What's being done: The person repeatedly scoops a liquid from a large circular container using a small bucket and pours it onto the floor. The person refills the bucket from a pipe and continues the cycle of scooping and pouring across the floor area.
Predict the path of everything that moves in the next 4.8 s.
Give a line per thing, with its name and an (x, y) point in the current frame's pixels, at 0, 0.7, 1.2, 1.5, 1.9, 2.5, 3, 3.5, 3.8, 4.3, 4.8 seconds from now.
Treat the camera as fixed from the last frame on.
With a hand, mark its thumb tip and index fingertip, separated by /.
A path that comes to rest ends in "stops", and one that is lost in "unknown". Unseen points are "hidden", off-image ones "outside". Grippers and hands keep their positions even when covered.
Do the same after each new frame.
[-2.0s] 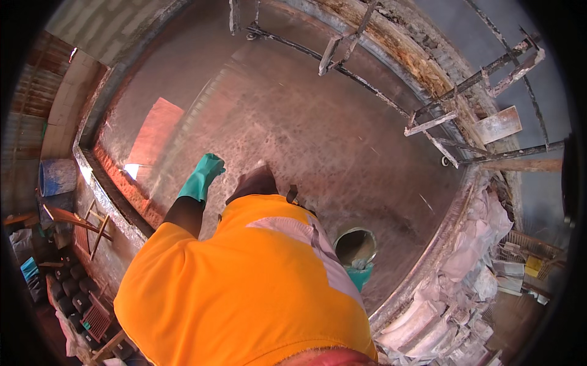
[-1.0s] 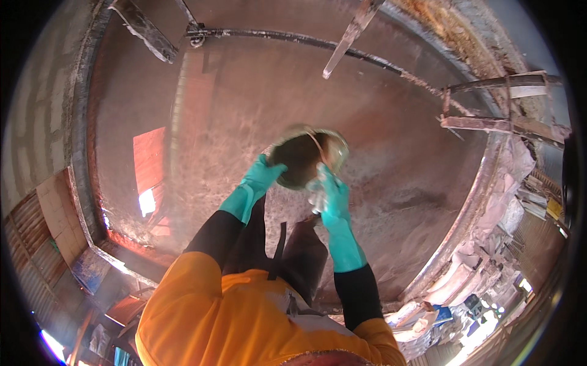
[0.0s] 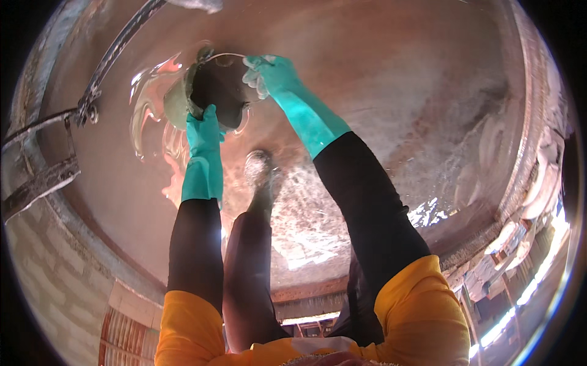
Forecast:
small green bucket: (205, 94) (470, 169) (456, 280) (436, 303) (433, 318) (466, 314) (472, 302) (481, 311) (484, 314) stops
left hand: (217, 104)/(210, 106) (193, 201)/(162, 191) (300, 296)/(250, 251) (425, 322)/(409, 290) (459, 237)/(449, 231) (522, 251)/(522, 247) (478, 285)/(479, 277) (480, 300)/(478, 298) (484, 304)/(484, 304) (484, 307)/(484, 309) (487, 312)/(487, 315)
right hand: (248, 60)/(251, 70) (476, 169)/(462, 172) (462, 279)/(456, 278) (440, 309)/(437, 305) (434, 330)/(433, 325) (463, 323)/(461, 316) (485, 317)/(480, 317) (492, 328)/(487, 328) (494, 334)/(488, 335) stops

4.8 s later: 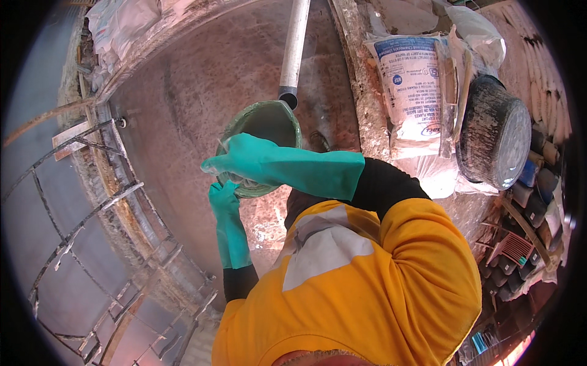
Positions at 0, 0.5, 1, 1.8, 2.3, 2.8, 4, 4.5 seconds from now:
small green bucket: (260, 148) (260, 147) (259, 149) (254, 150) (252, 149) (253, 146) (255, 136) (260, 131)
left hand: (229, 177)/(223, 188) (227, 180)/(221, 188) (226, 182)/(219, 190) (218, 181)/(213, 188) (215, 180)/(210, 186) (215, 175)/(207, 183) (213, 161)/(206, 173) (216, 154)/(206, 170)
right hand: (210, 170)/(233, 174) (211, 167)/(227, 169) (211, 168)/(229, 173) (203, 174)/(224, 173) (200, 170)/(223, 170) (203, 165)/(230, 167) (229, 144)/(243, 152) (250, 143)/(257, 150)

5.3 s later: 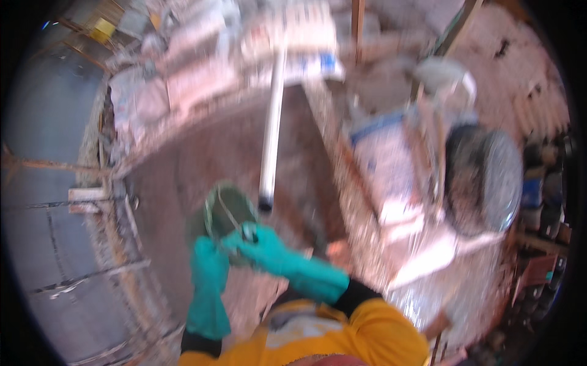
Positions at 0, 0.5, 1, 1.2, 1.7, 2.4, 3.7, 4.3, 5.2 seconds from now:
small green bucket: (225, 222) (219, 235) (190, 323) (191, 327) (210, 292) (184, 295) (220, 352) (197, 322) (190, 291)
left hand: (225, 244)/(217, 250) (210, 252)/(204, 258) (206, 330)/(202, 332) (223, 357)/(225, 364) (271, 364)/outside (200, 358)/(207, 358) (226, 349)/(229, 350) (204, 334)/(207, 336) (211, 357)/(215, 359)
right hand: (233, 243)/(239, 247) (211, 240)/(218, 246) (168, 306)/(173, 305) (163, 314)/(167, 311) (195, 287)/(202, 285) (175, 290)/(182, 291) (214, 348)/(218, 349) (190, 317)/(193, 316) (183, 284)/(187, 283)

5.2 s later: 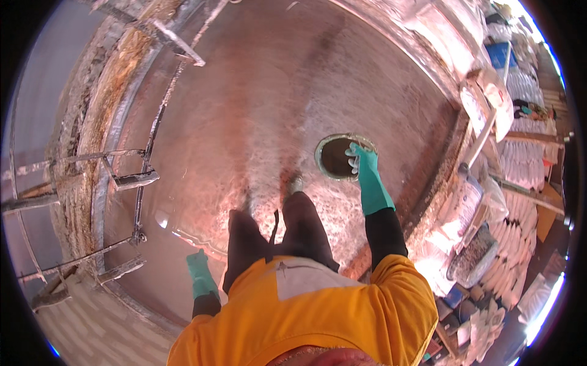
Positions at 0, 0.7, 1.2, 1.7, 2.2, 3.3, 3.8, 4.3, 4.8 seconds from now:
small green bucket: (345, 157) (409, 160) (432, 174) (453, 195) (447, 193) (469, 193) (474, 193) (476, 193) (480, 195)
left hand: (199, 250)/(202, 255) (229, 137)/(224, 142) (351, 109)/(342, 113) (407, 167)/(401, 173) (415, 179)/(406, 177) (437, 190)/(427, 193) (454, 188)/(447, 196) (456, 189)/(451, 194) (462, 192)/(458, 195)
right hand: (353, 144)/(351, 147) (426, 156)/(421, 159) (438, 166)/(434, 170) (454, 182)/(448, 189) (471, 192)/(467, 199) (499, 202)/(491, 205) (499, 196)/(490, 196) (500, 196)/(491, 193) (504, 196)/(496, 200)

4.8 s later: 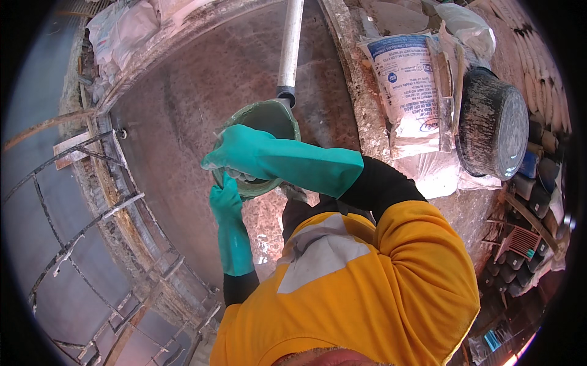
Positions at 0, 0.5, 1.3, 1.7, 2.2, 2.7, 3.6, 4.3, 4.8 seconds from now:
small green bucket: (258, 147) (252, 151) (250, 148) (249, 146) (248, 143) (250, 136) (266, 119) (256, 113) (205, 171)
left hand: (229, 178)/(229, 185) (225, 181)/(225, 188) (217, 173)/(223, 180) (214, 171)/(220, 178) (213, 166)/(218, 177) (216, 160)/(217, 171) (235, 138)/(229, 156) (278, 141)/(272, 147) (199, 187)/(195, 204)
right hand: (212, 164)/(227, 168) (208, 169)/(226, 171) (207, 166)/(223, 165) (207, 164)/(224, 163) (208, 162)/(228, 158) (218, 158)/(234, 154) (256, 142)/(260, 140) (289, 143)/(292, 142) (216, 147)/(218, 151)

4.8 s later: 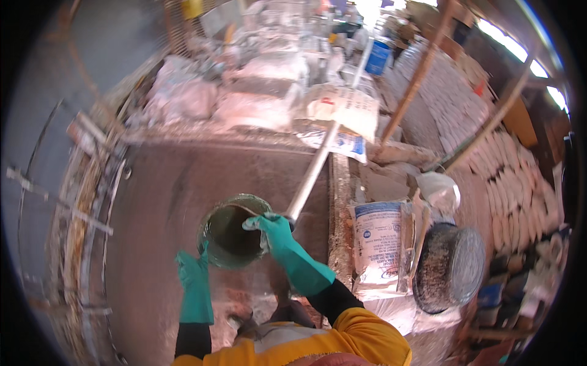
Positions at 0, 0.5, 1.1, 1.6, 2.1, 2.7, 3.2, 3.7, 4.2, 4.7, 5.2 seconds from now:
small green bucket: (236, 232) (164, 307) (206, 286) (185, 281) (105, 288) (124, 342) (127, 324) (122, 287) (136, 257) (176, 264) (198, 262)
left hand: (204, 249)/(190, 260) (164, 352)/(171, 356) outside (130, 356)/(140, 361) (116, 327)/(122, 325) (132, 349)/(135, 349) (133, 325)/(137, 328) (134, 337)/(134, 339) (131, 349)/(129, 351) (131, 302)/(128, 303) (128, 278)/(127, 280)
right hand: (254, 222)/(252, 225) (156, 279)/(157, 277) (196, 275)/(199, 274) (175, 259)/(179, 260) (104, 285)/(108, 285) (117, 337)/(121, 341) (125, 311)/(128, 313) (121, 280)/(124, 282) (134, 252)/(137, 255) (174, 250)/(175, 254) (209, 247)/(210, 247)

